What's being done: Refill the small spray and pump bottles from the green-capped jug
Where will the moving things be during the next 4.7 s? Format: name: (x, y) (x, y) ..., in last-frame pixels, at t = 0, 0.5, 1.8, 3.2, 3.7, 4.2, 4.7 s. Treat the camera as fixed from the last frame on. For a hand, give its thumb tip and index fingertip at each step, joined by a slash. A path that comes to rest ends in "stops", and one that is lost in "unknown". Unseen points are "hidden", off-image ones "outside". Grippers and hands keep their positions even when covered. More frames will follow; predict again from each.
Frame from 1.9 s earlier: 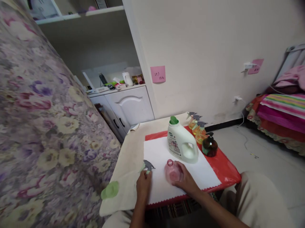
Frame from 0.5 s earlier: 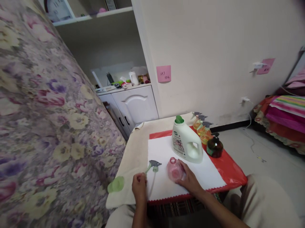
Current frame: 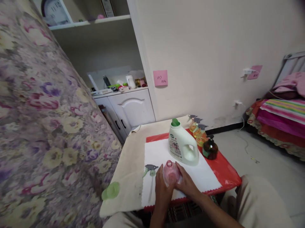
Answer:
pale green detergent jug with green spout: (182, 144) (182, 144) (193, 149) hidden (211, 165) (211, 165) (210, 163)
left hand: (171, 178)/(162, 166) (173, 181)/(162, 167) (174, 185)/(162, 168) (175, 183)/(166, 166) (175, 183)/(166, 165) (173, 178)/(164, 163) (170, 166)/(173, 160)
right hand: (173, 185)/(176, 162) (197, 158)/(199, 148) (200, 145)/(204, 144) unknown

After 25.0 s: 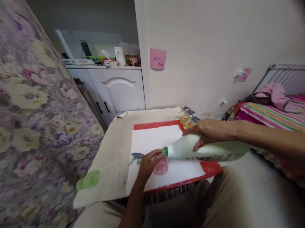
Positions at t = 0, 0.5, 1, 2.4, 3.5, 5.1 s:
pink translucent bottle: (161, 166) (160, 166) (161, 166) (162, 165) (159, 165) (173, 164)
gray and green spray trigger head: (137, 156) (137, 156) (137, 156) (137, 156) (137, 156) (154, 138)
pale green detergent jug with green spout: (205, 148) (205, 148) (207, 156) (173, 133) stops
left hand: (162, 156)/(163, 152) (162, 156)/(163, 152) (162, 156)/(163, 152) (160, 156)/(161, 150) (138, 172)/(136, 169) (168, 144)/(160, 138)
right hand: (194, 151)/(185, 140) (195, 151)/(186, 140) (198, 157)/(193, 147) (179, 132)/(182, 123) (162, 176)/(162, 151) (173, 175)/(173, 151)

